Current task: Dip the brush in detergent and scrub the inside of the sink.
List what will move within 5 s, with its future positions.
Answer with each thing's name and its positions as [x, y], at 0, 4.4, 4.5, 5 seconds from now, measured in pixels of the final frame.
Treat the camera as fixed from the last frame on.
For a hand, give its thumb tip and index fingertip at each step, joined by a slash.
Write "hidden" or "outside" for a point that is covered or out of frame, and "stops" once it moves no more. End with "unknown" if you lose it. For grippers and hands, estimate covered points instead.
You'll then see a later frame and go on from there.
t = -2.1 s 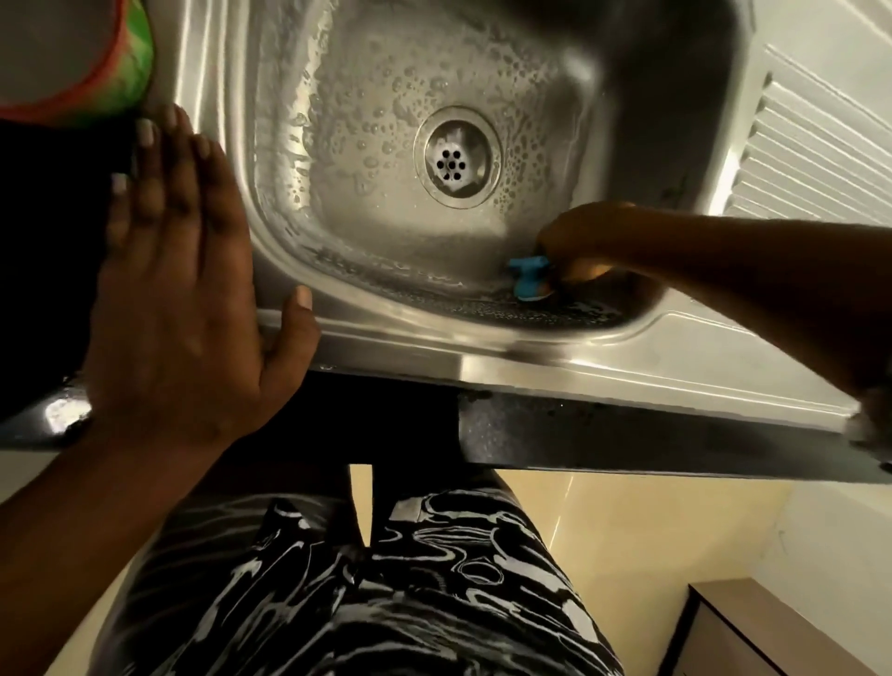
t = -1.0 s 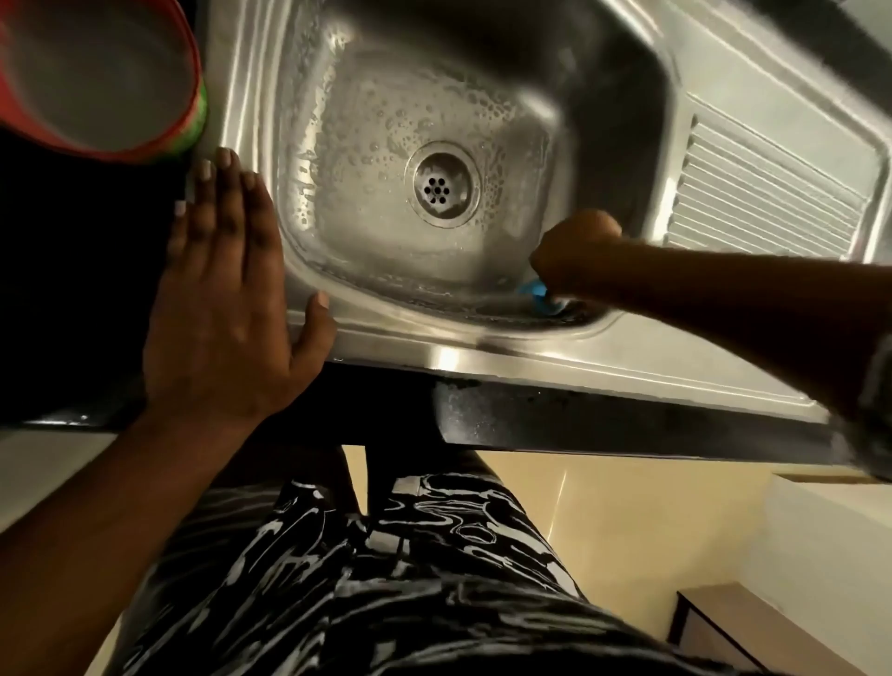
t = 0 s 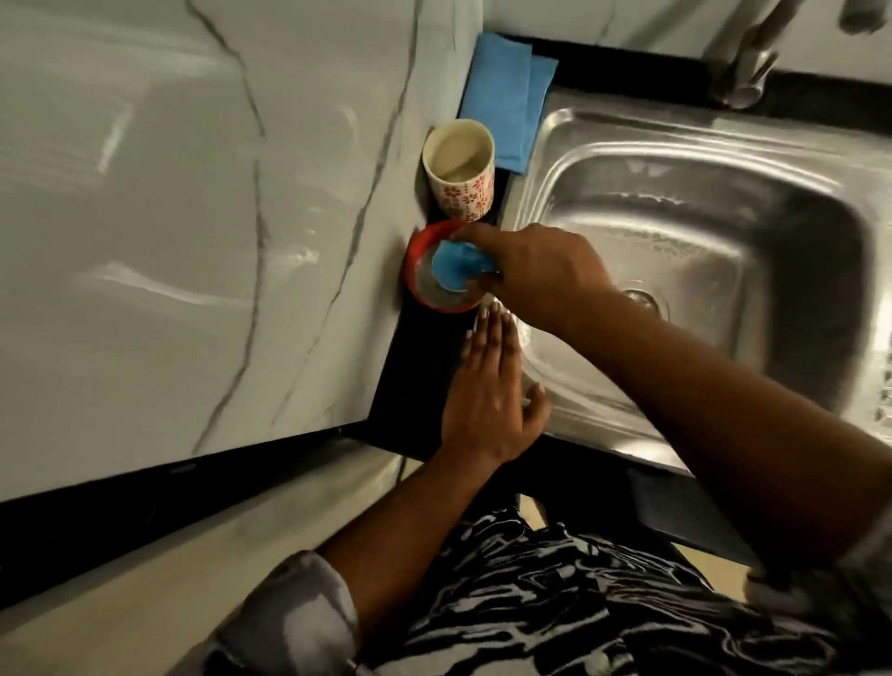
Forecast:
blue dish brush: [461, 265] [715, 363] [703, 388] [702, 382]
left hand: [537, 387]/[502, 319] [707, 357]/[649, 299] stops
right hand: [471, 275]/[456, 228] [734, 354]/[752, 360] [722, 404]/[746, 411] [725, 390]/[736, 383]

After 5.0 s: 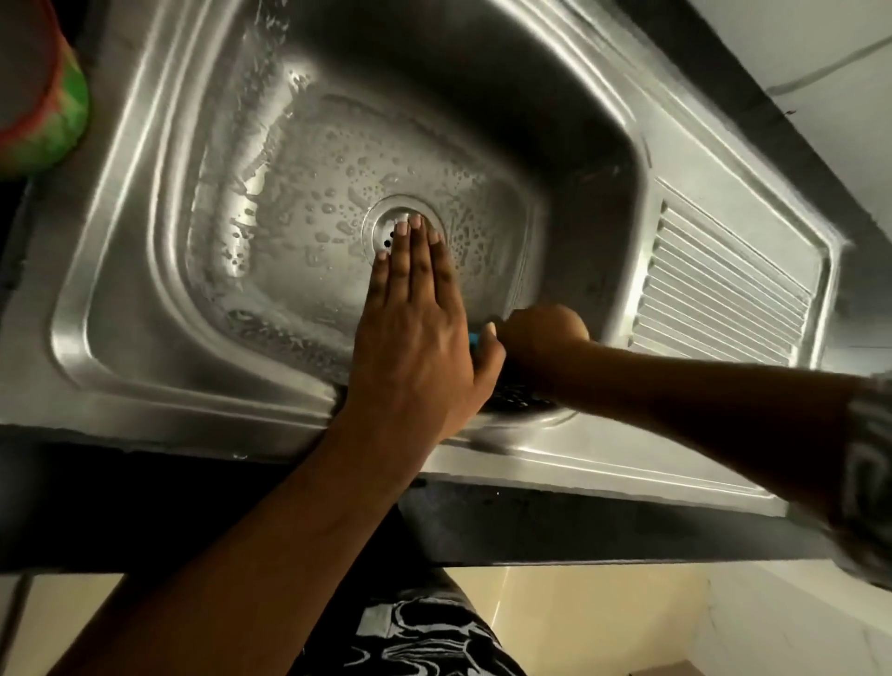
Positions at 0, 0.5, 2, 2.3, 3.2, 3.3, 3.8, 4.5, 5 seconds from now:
blue dish brush: [474, 339] [498, 303] [551, 317] [508, 279] [521, 214] [518, 229] [546, 201] [547, 374] [417, 255]
left hand: [494, 326]/[429, 227] [492, 325]/[428, 229] [490, 319]/[419, 226] [488, 318]/[417, 225] [496, 327]/[424, 232] [498, 327]/[430, 232] [497, 332]/[434, 238] [494, 331]/[432, 238] [378, 392]/[331, 245]
right hand: [496, 351]/[506, 341] [506, 301]/[518, 291] [571, 320]/[576, 304] [528, 281]/[547, 276] [551, 234]/[556, 227] [548, 231]/[555, 219] [549, 219]/[572, 220] [564, 386]/[559, 357] [410, 286]/[418, 236]

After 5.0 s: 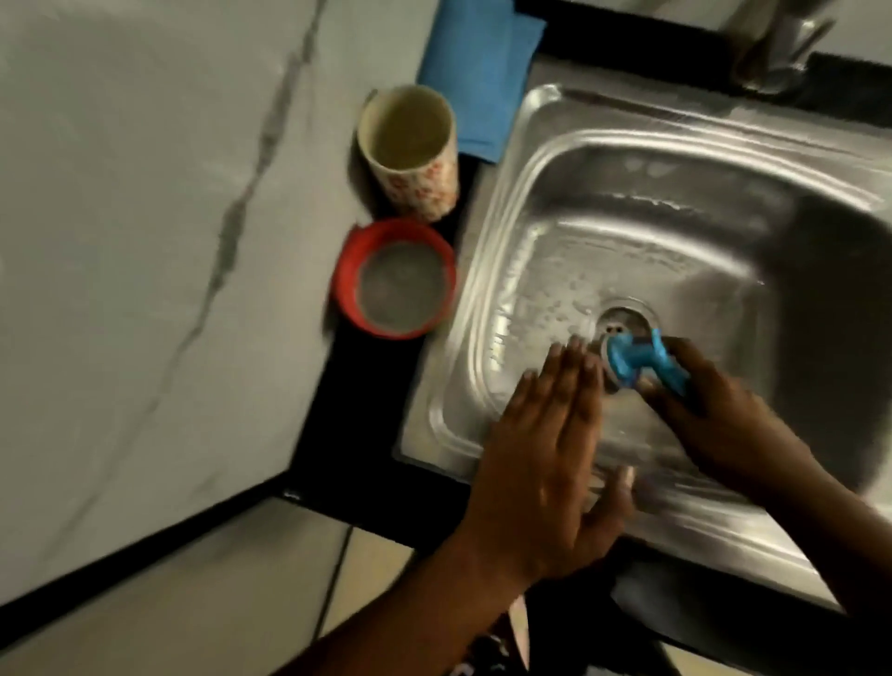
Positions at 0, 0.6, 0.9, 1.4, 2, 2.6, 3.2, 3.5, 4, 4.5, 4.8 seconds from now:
blue dish brush: [641, 358] [387, 251] [369, 274] [392, 256] outside [891, 251] [870, 231] [577, 177] [635, 170] [579, 187] [574, 193]
left hand: [619, 462]/[584, 360] [499, 422]/[439, 344] [491, 417]/[430, 362] [495, 420]/[421, 344] [636, 400]/[579, 319] [629, 397]/[575, 319] [622, 398]/[576, 320] [626, 397]/[581, 322] [627, 403]/[581, 324] stops
right hand: [638, 383]/[640, 341] [396, 254]/[379, 199] [387, 273]/[383, 238] [405, 269]/[405, 209] outside outside [873, 249]/outside [604, 179]/[594, 134] [649, 180]/[658, 129] [592, 194]/[598, 155] [589, 198]/[599, 157]

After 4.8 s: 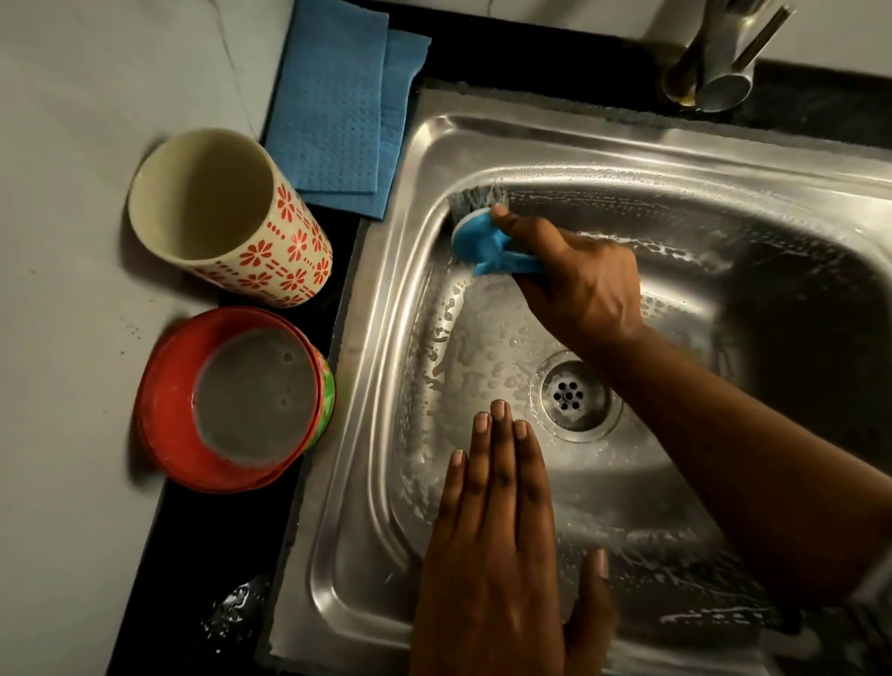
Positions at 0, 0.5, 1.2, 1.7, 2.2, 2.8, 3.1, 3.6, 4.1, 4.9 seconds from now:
blue dish brush: [488, 245] [475, 280] [481, 278] [601, 281] [714, 308] [688, 267] [555, 245] [502, 251] [478, 274] [606, 273]
left hand: [588, 534]/[521, 426] [590, 535]/[519, 428] [594, 542]/[525, 430] [591, 553]/[528, 433] [593, 556]/[529, 435] [597, 561]/[534, 436] [598, 563]/[537, 436] [600, 560]/[537, 436] [597, 549]/[527, 433] [586, 546]/[511, 426]
right hand: [507, 249]/[511, 199] [493, 292]/[481, 251] [509, 269]/[519, 280] [622, 301]/[623, 311] [712, 342]/[722, 346] [705, 301]/[717, 291] [581, 256]/[581, 245] [522, 259]/[528, 241] [499, 285]/[502, 267] [621, 302]/[632, 294]

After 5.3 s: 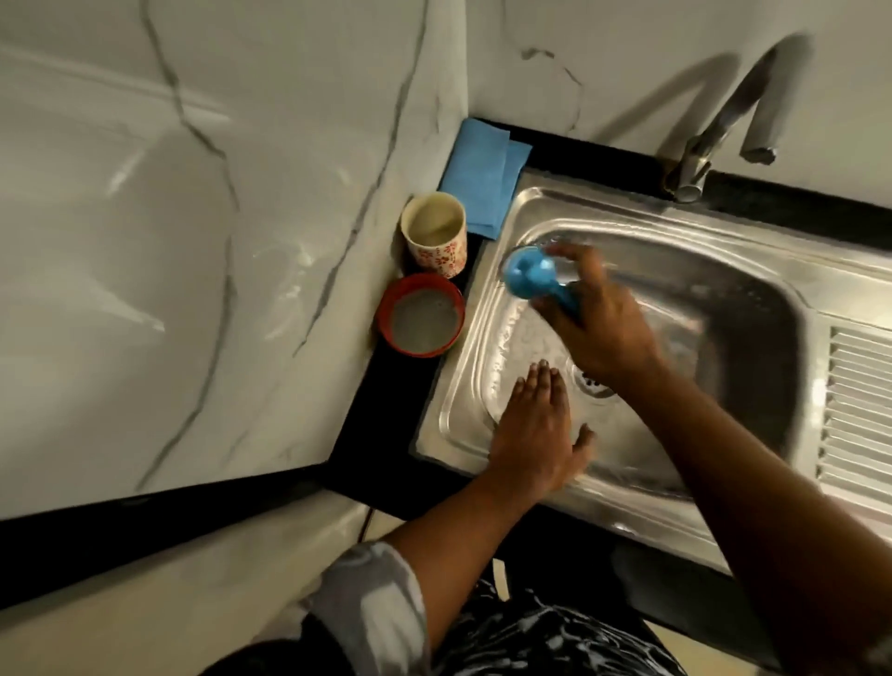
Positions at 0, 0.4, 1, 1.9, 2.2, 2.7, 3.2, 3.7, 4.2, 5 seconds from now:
blue dish brush: [535, 277] [408, 325] [628, 305] [685, 291] [646, 297] [713, 301] [725, 308] [580, 279] [566, 271] [561, 347]
right hand: [535, 302]/[555, 251] [431, 335]/[420, 302] [629, 321]/[656, 291] [706, 302]/[712, 271] [668, 292]/[668, 293] [711, 318]/[743, 305] [714, 324]/[746, 317] [576, 284]/[579, 288] [574, 272]/[572, 279] [549, 355]/[568, 332]

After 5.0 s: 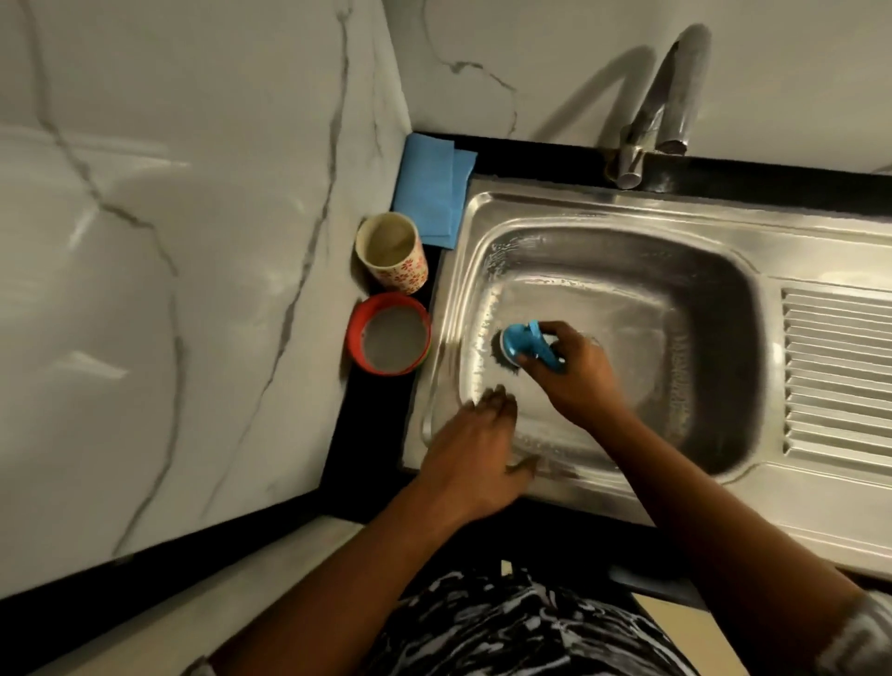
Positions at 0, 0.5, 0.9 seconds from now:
blue dish brush: [528, 346] [380, 325] [377, 327]
left hand: [539, 452]/[509, 386] [441, 417]/[388, 350] [460, 439]/[390, 356]
right hand: [518, 355]/[534, 330] [391, 333]/[386, 312] [391, 337]/[374, 306]

